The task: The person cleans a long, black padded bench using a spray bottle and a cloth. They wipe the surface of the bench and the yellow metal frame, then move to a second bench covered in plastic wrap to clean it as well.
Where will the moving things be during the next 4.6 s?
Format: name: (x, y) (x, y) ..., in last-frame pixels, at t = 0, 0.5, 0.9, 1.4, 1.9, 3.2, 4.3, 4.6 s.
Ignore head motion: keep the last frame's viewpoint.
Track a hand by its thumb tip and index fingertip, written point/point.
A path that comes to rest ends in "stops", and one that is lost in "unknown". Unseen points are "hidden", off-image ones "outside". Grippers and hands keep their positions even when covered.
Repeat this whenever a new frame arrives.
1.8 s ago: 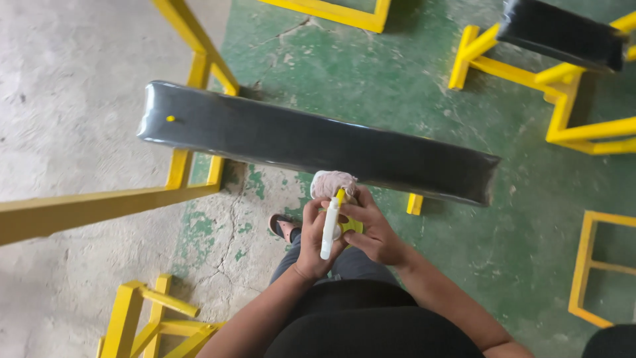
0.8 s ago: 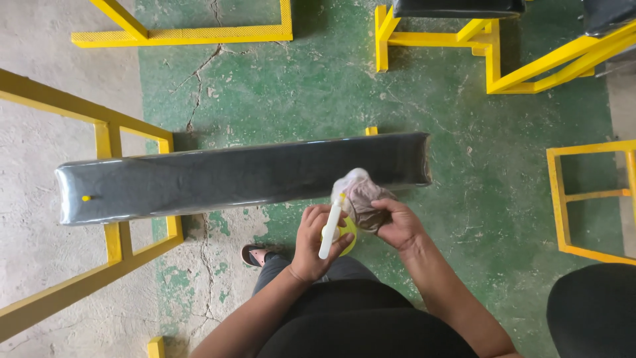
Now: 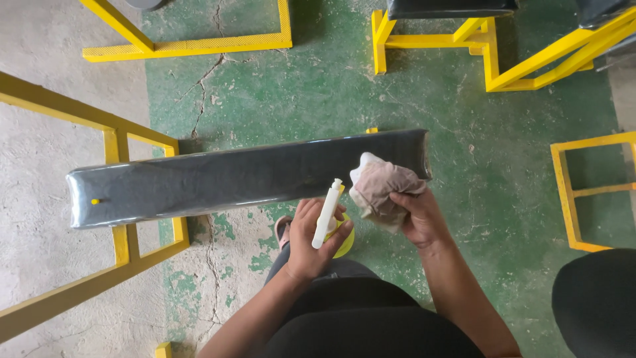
yellow spray bottle with white trigger head: (332, 226) (328, 215) (328, 205) (401, 186) (472, 188) (488, 118) (482, 117) (479, 116)
pale pink cleaning cloth: (384, 189) (383, 189) (389, 180) (447, 160) (513, 138) (518, 80) (512, 86) (505, 87)
left hand: (350, 225)/(339, 217) (348, 219)/(335, 210) (351, 212)/(337, 199) (420, 193)/(406, 183) (491, 183)/(474, 165) (498, 116)/(500, 104) (495, 118)/(492, 111) (492, 115)/(486, 109)
right hand: (392, 197)/(389, 172) (409, 198)/(397, 167) (442, 181)/(409, 150) (524, 155)/(462, 121) (548, 129)/(517, 103) (554, 70)/(524, 54) (547, 76)/(521, 64) (536, 78)/(510, 68)

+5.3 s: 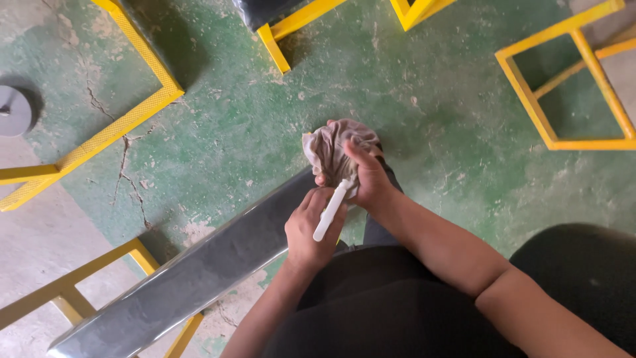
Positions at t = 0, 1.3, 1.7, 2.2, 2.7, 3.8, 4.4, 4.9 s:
yellow spray bottle with white trigger head: (331, 216) outside outside outside outside outside outside outside
pale pink cleaning cloth: (339, 152) outside outside outside outside outside outside outside
left hand: (343, 207)/(336, 194) outside outside outside outside outside outside outside
right hand: (348, 137)/(329, 124) outside outside outside outside outside outside outside

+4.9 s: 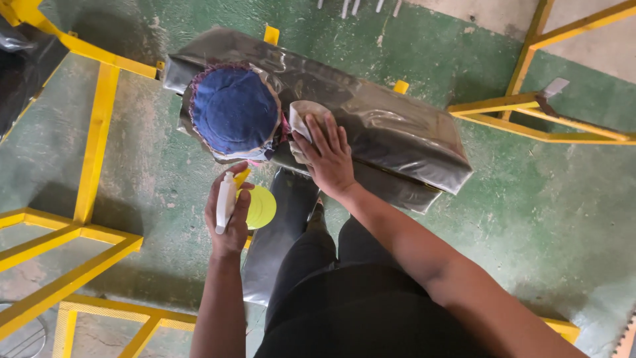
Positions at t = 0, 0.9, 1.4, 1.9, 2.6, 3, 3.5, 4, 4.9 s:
yellow spray bottle with white trigger head: (242, 205) (265, 188) (257, 203) (266, 204) (317, 190) (309, 201) (280, 205) (248, 195) (237, 187)
pale pink cleaning cloth: (309, 127) (398, 187) (310, 163) (305, 161) (407, 199) (397, 192) (320, 158) (264, 105) (238, 129)
blue bucket hat: (234, 111) (234, 111) (234, 111) (234, 111) (234, 111) (234, 111) (234, 111) (229, 110) (222, 121)
left hand: (245, 189)/(237, 167) (270, 175)/(265, 152) (260, 193)/(258, 171) (269, 196)/(267, 172) (329, 181)/(325, 160) (321, 190)/(315, 167) (288, 193)/(285, 175) (248, 175)/(246, 162) (240, 169)/(239, 158)
right hand: (308, 160)/(297, 132) (384, 207)/(386, 189) (310, 183)/(300, 164) (315, 181)/(295, 165) (411, 215)/(403, 202) (399, 210)/(391, 196) (327, 179)/(314, 158) (271, 117)/(267, 98) (239, 140)/(238, 127)

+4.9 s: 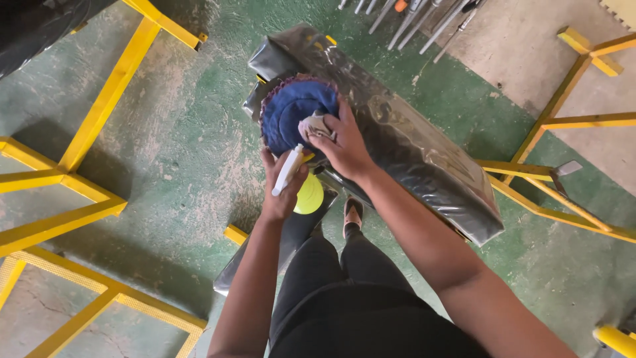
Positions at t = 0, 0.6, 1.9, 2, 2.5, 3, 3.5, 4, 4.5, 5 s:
yellow spray bottle with white trigger head: (298, 183) (278, 242) (288, 277) (285, 275) (278, 274) (281, 292) (319, 242) (328, 180) (324, 175) (322, 175)
pale pink cleaning cloth: (316, 127) (307, 195) (295, 242) (291, 242) (292, 235) (312, 248) (411, 232) (442, 201) (399, 153) (301, 75)
blue bucket hat: (296, 114) (280, 182) (281, 237) (277, 237) (277, 235) stops
left hand: (307, 167)/(308, 156) (288, 232)/(284, 217) (291, 267)/(288, 259) (289, 265)/(285, 257) (280, 262)/(276, 255) (284, 283)/(277, 266) (331, 233)/(323, 219) (347, 176)/(328, 158) (338, 169)/(328, 156) (332, 164)/(329, 154)
right hand: (315, 138)/(316, 125) (312, 198)/(305, 184) (296, 243)/(293, 240) (292, 242)/(289, 239) (294, 234)/(289, 231) (326, 240)/(313, 230) (428, 241)/(420, 210) (419, 210)/(440, 191) (383, 169)/(385, 147) (302, 97)/(286, 77)

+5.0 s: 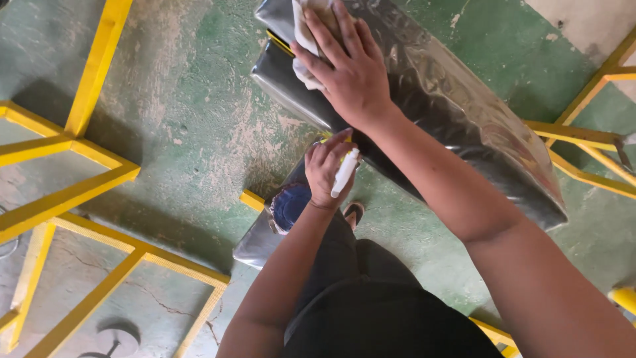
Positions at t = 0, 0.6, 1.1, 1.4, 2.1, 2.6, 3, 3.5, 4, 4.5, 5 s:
yellow spray bottle with white trigger head: (344, 169) (344, 169) (345, 169) (343, 168) (345, 170) (338, 171) (312, 172) (331, 181) (361, 190) (363, 171) (373, 165)
pale pink cleaning cloth: (318, 42) (278, 31) (412, 118) (465, 159) (366, 75) (272, 38) (273, 66) (357, 135) (445, 203) (488, 238) (430, 199)
left hand: (356, 155)/(352, 145) (355, 152)/(352, 145) (356, 154)/(352, 146) (356, 154)/(351, 144) (357, 153)/(352, 147) (353, 158)/(345, 145) (322, 157)/(311, 147) (342, 162)/(331, 151) (373, 171)/(367, 159) (371, 147)/(366, 136) (384, 143)/(381, 130)
right hand: (319, 71)/(298, 45) (288, 37)/(267, 10) (401, 136)/(396, 117) (454, 171)/(451, 154) (362, 101)/(347, 75) (278, 59)/(257, 40) (284, 94)/(257, 71) (364, 157)/(348, 138) (442, 220)/(435, 203) (479, 251)/(479, 238) (420, 210)/(423, 196)

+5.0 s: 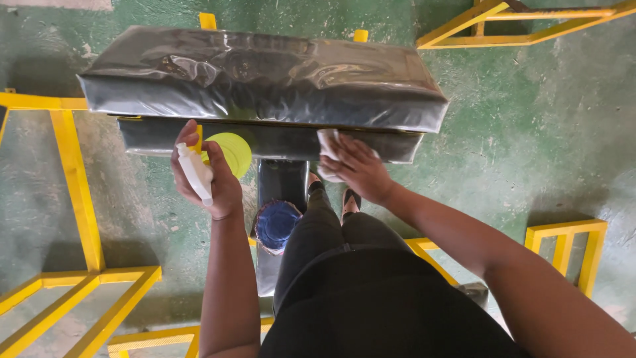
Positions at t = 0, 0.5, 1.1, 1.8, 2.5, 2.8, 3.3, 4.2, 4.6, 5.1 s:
yellow spray bottle with white trigger head: (212, 163) (210, 160) (211, 159) (212, 155) (213, 153) (213, 152) (208, 139) (214, 130) (213, 127) (278, 106)
pale pink cleaning cloth: (333, 154) (272, 149) (303, 151) (396, 156) (433, 103) (420, 98) (398, 83) (256, 62) (334, 65) (330, 72)
left hand: (208, 142)/(194, 135) (207, 139)/(194, 132) (208, 138)/(194, 130) (208, 135)/(194, 128) (210, 132)/(196, 123) (209, 131)/(198, 125) (205, 125)/(189, 119) (209, 122)/(193, 116) (210, 119)/(193, 113) (283, 101)/(271, 93)
right hand: (336, 167)/(320, 156) (282, 166)/(261, 152) (314, 166)/(291, 157) (392, 168)/(387, 154) (426, 121)/(431, 95) (410, 113)/(421, 85) (386, 98)/(393, 70) (253, 91)/(248, 52) (332, 94)/(330, 59) (328, 103)/(326, 64)

